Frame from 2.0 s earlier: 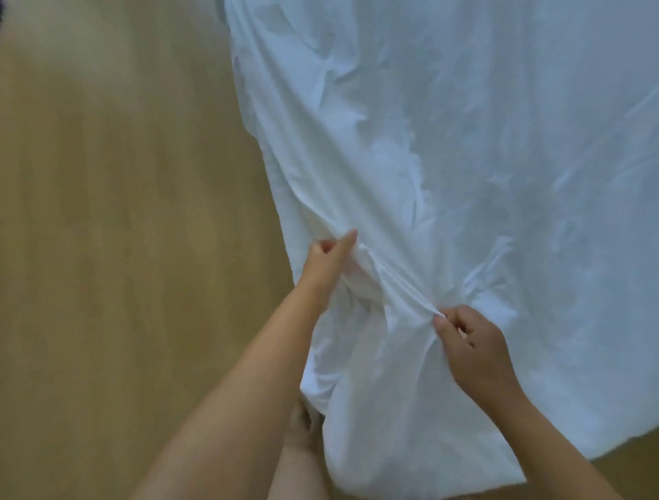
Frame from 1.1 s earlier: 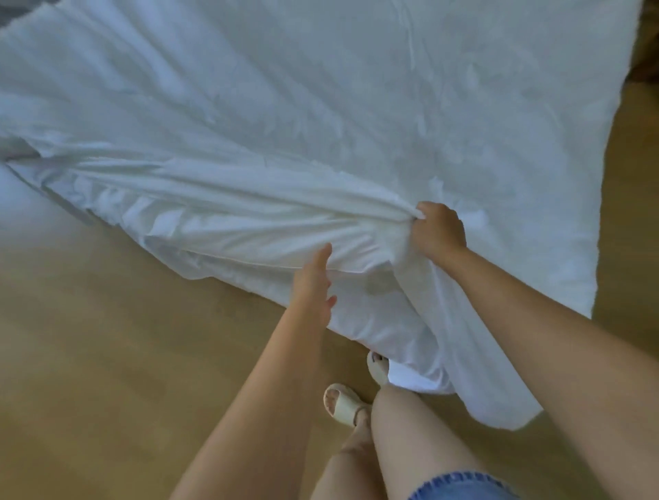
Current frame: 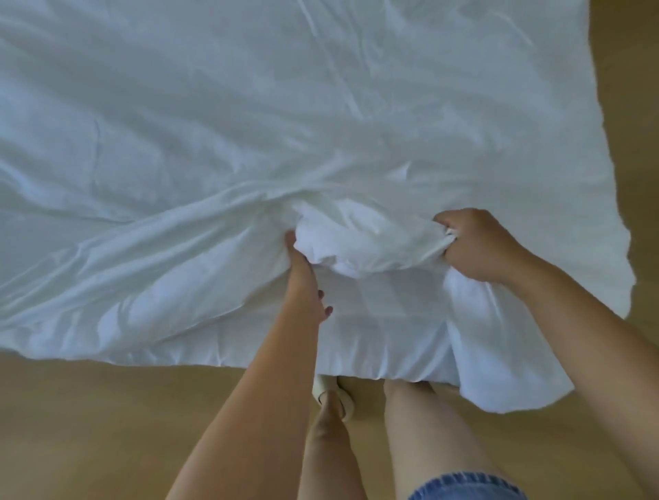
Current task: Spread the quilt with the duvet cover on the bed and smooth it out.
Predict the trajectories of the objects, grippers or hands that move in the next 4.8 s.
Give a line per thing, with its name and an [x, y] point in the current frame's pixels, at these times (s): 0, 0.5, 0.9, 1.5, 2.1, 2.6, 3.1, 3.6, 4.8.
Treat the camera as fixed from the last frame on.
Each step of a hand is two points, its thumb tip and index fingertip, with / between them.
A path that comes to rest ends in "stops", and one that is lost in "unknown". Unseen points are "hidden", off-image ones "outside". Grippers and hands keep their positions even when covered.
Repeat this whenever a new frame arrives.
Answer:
white quilt in duvet cover: [319, 155] [242, 106] [175, 116] [92, 137] [69, 127] [97, 76] [120, 92] [105, 123] [37, 218]
left hand: [292, 231]/[316, 266] [246, 166]/[238, 182] [145, 204]/[206, 191] [97, 128]/[75, 129] [62, 183]/[71, 162] [90, 85]/[96, 55] [56, 89]/[86, 62] [84, 108]/[90, 66] [8, 358]/outside
right hand: [440, 244]/[438, 247] [352, 273]/[346, 149] [286, 170]/[282, 159] [177, 179]/[145, 127] [124, 178]/[112, 117] [161, 75]/[135, 29] [102, 156]/[84, 128] [101, 175]/[99, 168] [120, 313]/[126, 320]

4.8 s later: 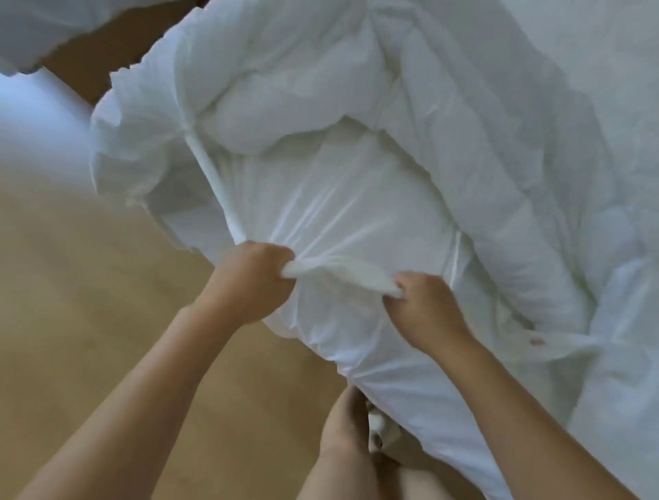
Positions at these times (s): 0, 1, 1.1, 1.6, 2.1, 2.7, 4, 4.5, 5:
white quilt in duvet cover: [412, 186] [298, 210] [291, 209] [338, 246] [447, 280] [634, 331] outside outside [630, 454]
left hand: [279, 270]/[269, 283] [207, 310]/[235, 287] [234, 313]/[254, 300] [216, 390]/[236, 369] [322, 478]/[339, 460] [595, 390]/[649, 371] outside outside outside
right hand: [385, 296]/[396, 309] [274, 355]/[270, 358] [275, 354]/[272, 357] [283, 441]/[279, 453] [446, 461]/[471, 413] outside outside outside outside

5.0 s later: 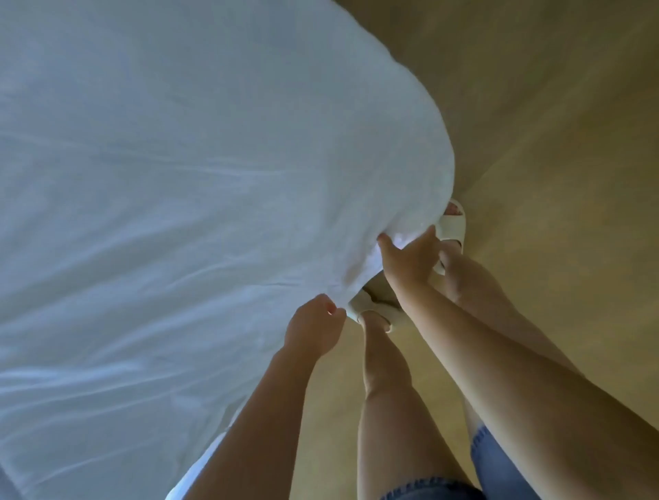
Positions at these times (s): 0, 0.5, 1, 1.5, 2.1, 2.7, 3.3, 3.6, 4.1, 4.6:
white quilt in duvet cover: [196, 196] [228, 187] [228, 187] [88, 411] [79, 455] [54, 452] [33, 471] outside outside outside
left hand: [339, 307]/[334, 311] [196, 403]/[188, 390] [157, 467]/[149, 460] outside outside [96, 482]/[123, 462] outside/[138, 498] outside/[89, 492] outside/[73, 493] [61, 483]/[65, 492]
right hand: [381, 234]/[427, 226] [209, 360]/[203, 319] [154, 425]/[141, 396] [119, 485]/[101, 454] outside/[128, 497] outside/[103, 491] outside/[114, 486] outside/[101, 491] [73, 495]/[80, 496] [68, 492]/[69, 498]

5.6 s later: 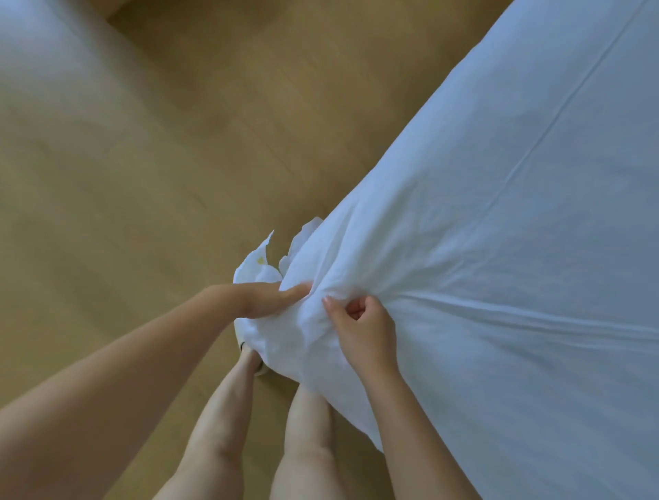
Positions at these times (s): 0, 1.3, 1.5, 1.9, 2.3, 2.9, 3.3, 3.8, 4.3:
white quilt in duvet cover: [515, 268] [477, 317] [475, 317] [494, 313] [541, 317] [566, 286] [574, 279] [505, 272] [502, 263]
left hand: [315, 282]/[306, 290] [323, 282]/[302, 260] [314, 274]/[294, 251] [341, 252]/[320, 271] [385, 250]/[353, 268] [381, 254]/[370, 254] [404, 259]/[404, 253] [328, 288]/[310, 283] [298, 271]/[285, 253]
right hand: [326, 294]/[341, 307] [328, 288]/[331, 311] [333, 281]/[338, 313] [339, 294]/[350, 329] [378, 318]/[392, 362] [450, 371]/[444, 414] [464, 345]/[463, 394] [357, 314]/[360, 324] [359, 323]/[357, 323]

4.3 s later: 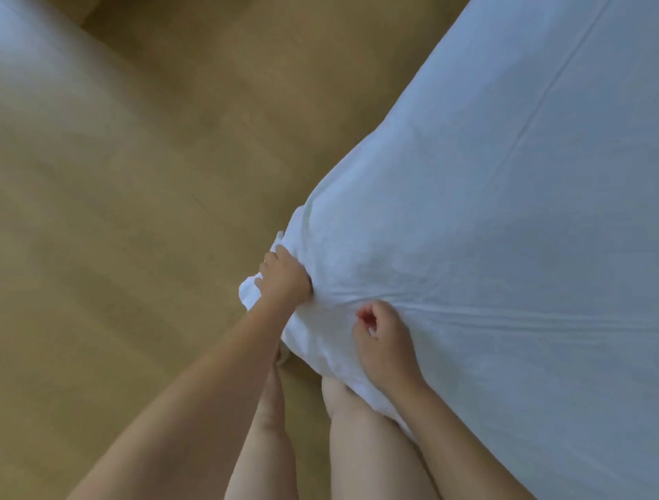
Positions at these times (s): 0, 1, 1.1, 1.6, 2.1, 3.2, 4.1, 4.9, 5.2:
white quilt in duvet cover: [505, 247] [544, 255] [544, 255] [544, 255] [544, 255] [544, 255] outside outside outside
left hand: [297, 273]/[283, 255] [264, 84]/[257, 90] [284, 37]/[278, 44] outside outside outside outside outside outside
right hand: [359, 324]/[356, 325] [300, 116]/[287, 127] [302, 88]/[288, 86] outside outside outside outside outside outside

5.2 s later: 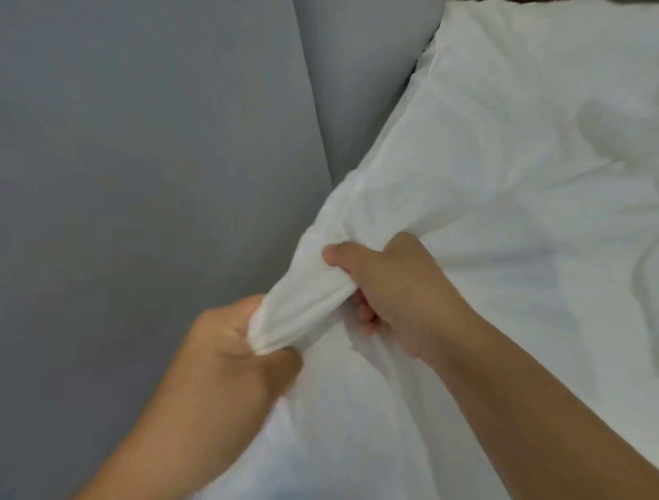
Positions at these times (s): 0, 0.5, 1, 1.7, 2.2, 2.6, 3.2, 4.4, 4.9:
white quilt in duvet cover: [494, 227] [461, 286] [399, 433] outside outside outside outside hidden hidden
left hand: [296, 352]/[308, 327] [304, 337]/[296, 339] outside outside outside outside outside unknown
right hand: [327, 244]/[344, 269] [320, 304]/[337, 321] outside/[285, 478] outside outside outside outside unknown

